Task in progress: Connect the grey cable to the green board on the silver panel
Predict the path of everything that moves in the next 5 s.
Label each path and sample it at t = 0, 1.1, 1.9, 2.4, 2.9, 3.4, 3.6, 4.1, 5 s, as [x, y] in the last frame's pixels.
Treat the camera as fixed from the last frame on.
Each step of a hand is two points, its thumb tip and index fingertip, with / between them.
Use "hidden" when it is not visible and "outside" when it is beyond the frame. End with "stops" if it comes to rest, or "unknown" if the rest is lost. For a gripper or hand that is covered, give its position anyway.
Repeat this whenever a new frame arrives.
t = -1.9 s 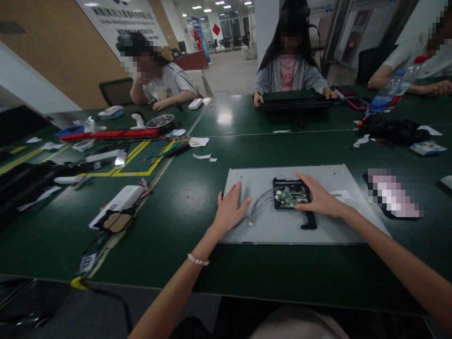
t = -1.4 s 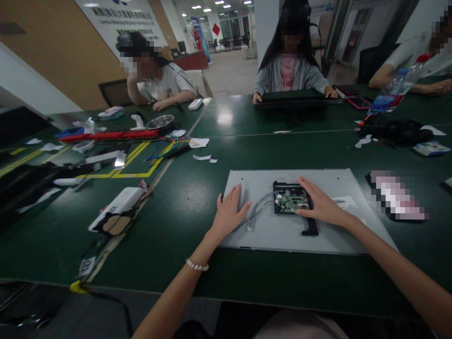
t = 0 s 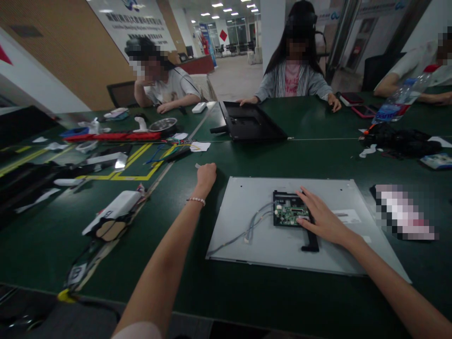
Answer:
long white tape strip: [198, 166] hidden [242, 196] [242, 196] [242, 196] [242, 196] [243, 194] [247, 196] [250, 206]
small white tape piece: hidden hidden [269, 201] [300, 191] [295, 191] stops
left hand: [211, 170]/[213, 171] [256, 200]/[254, 204] [265, 208]/[265, 204] [277, 232]/[286, 212] [276, 231]/[287, 212] [273, 222]/[280, 203] [243, 192]/[247, 181] [236, 190]/[240, 184] [241, 198]/[246, 197]
right hand: [299, 220]/[296, 192] [288, 208]/[284, 182] [267, 205]/[261, 199] [299, 190]/[294, 190] [298, 195]/[295, 197] [298, 195]/[295, 197] [299, 194]/[295, 193] [299, 193]/[294, 194] [293, 197]/[287, 196]

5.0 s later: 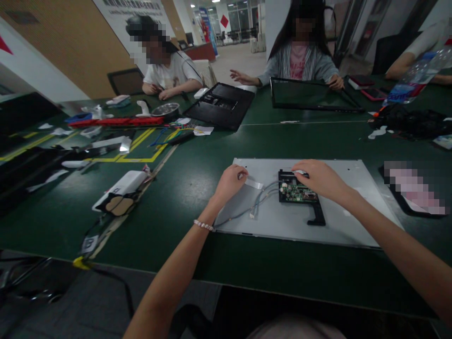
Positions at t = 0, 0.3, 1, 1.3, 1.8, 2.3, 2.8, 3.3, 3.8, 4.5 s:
silver panel: [304, 200] [304, 200] [304, 200] [304, 200] [304, 200] [304, 200] [304, 200] [304, 200] [303, 195] [288, 194]
long white tape strip: [253, 184] [253, 184] [260, 194] [261, 194] [263, 193] [261, 189] [260, 187] [221, 174] [165, 155] [165, 155]
left hand: [244, 176]/[249, 176] [245, 177]/[246, 178] [259, 188]/[262, 185] [259, 188]/[263, 184] [255, 193]/[261, 190] [261, 207]/[266, 199] [264, 203]/[264, 191] [263, 202]/[266, 192] [239, 189]/[235, 176] [216, 184]/[206, 171]
right hand: [297, 173]/[291, 173] [293, 177]/[286, 175] [271, 226]/[261, 212] [270, 227]/[262, 212] [271, 225]/[262, 213] [271, 224]/[261, 213] [272, 248]/[264, 223] [311, 227]/[302, 204] [384, 203]/[382, 190] [372, 206]/[364, 193]

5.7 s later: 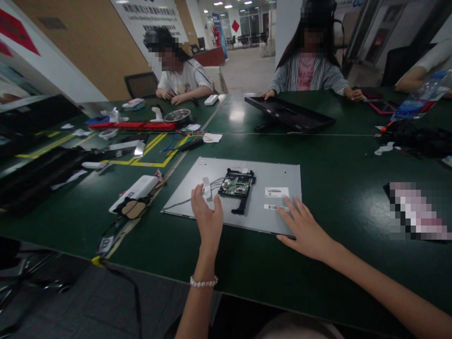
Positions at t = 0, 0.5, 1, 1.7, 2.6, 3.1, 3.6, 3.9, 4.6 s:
silver panel: [240, 193] [226, 189] [223, 187] stops
green circuit board in black bracket: [237, 185] [237, 185] [237, 185] [215, 166] [213, 162] stops
long white tape strip: [207, 188] [207, 188] [207, 188] [207, 188] [207, 188] [197, 178] [189, 168] [204, 140] [215, 148]
left hand: [216, 196]/[204, 184] [218, 198]/[207, 185] [225, 197]/[219, 184] [223, 174]/[221, 166] [220, 158]/[222, 153] [195, 169]/[192, 164] [184, 165]/[184, 169] [201, 148]/[202, 152] [179, 176]/[174, 170]
right hand: [279, 236]/[279, 209] [259, 227]/[259, 203] [252, 226]/[253, 201] stops

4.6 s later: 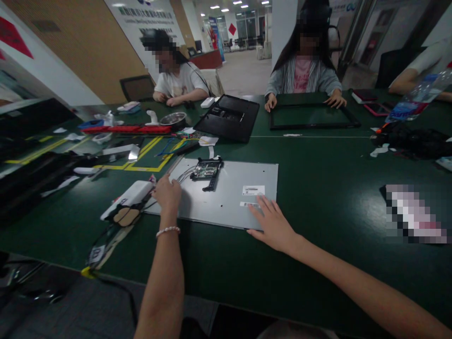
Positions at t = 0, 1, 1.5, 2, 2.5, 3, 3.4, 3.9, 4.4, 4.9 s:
silver panel: [219, 191] hidden hidden hidden [246, 200] [263, 201] [275, 203] [280, 205] [290, 208] [301, 210]
right hand: [248, 232]/[250, 206] [321, 196]/[310, 188] [322, 195]/[310, 187] [328, 195]/[313, 187] [334, 196]/[318, 188] [358, 195]/[341, 187] [350, 199]/[344, 192] [354, 197]/[349, 189] [378, 194]/[369, 186] [383, 193]/[377, 187]

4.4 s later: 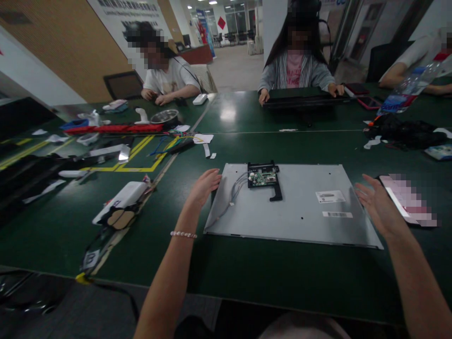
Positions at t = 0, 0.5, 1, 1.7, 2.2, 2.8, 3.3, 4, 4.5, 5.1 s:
silver panel: [290, 202] [300, 203] [303, 206] stops
green circuit board in black bracket: [263, 177] [263, 177] [263, 177] [273, 180] [289, 191] [295, 194] stops
long white tape strip: [206, 150] [206, 150] [206, 150] [206, 150] [206, 150] [206, 150] [206, 150] [207, 150] [214, 157] [239, 176]
small white tape piece: [213, 155] [213, 155] [213, 155] [213, 155] [213, 155] [213, 155] [213, 155] [213, 155] [222, 159] [253, 183]
left hand: [220, 172]/[220, 171] [235, 179]/[232, 171] [244, 186]/[239, 173] [252, 189]/[252, 177] [251, 186]/[251, 177] [254, 196]/[251, 180] [228, 172]/[227, 161] [211, 157]/[210, 159] [218, 163]/[218, 165] [245, 189]/[248, 191]
right hand: [373, 183]/[363, 177] [377, 182]/[371, 177] [347, 191]/[357, 177] [277, 190]/[274, 159] [296, 200]/[291, 168] [304, 206]/[300, 176] [304, 204]/[302, 177] stops

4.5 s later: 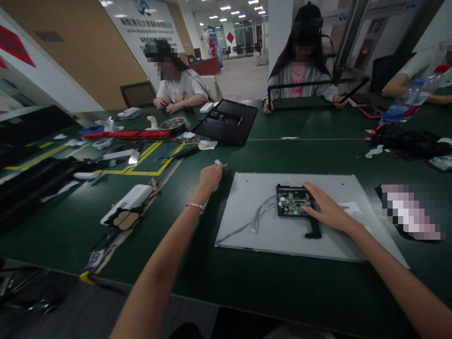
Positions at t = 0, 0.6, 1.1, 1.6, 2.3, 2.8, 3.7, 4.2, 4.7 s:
long white tape strip: [218, 163] [240, 182] [243, 192] stops
small white tape piece: [225, 165] [254, 189] [256, 190] [256, 191] [297, 176] [299, 183] stops
left hand: [221, 169]/[221, 170] [246, 195]/[249, 197] [245, 190]/[247, 183] [242, 192]/[246, 180] [245, 192]/[250, 179] [292, 214]/[289, 184] [300, 211]/[303, 189] unknown
right hand: [305, 208]/[302, 184] [305, 208]/[302, 185] [309, 207]/[305, 184] [255, 199]/[255, 189] [298, 180]/[296, 180] [304, 186]/[299, 186] stops

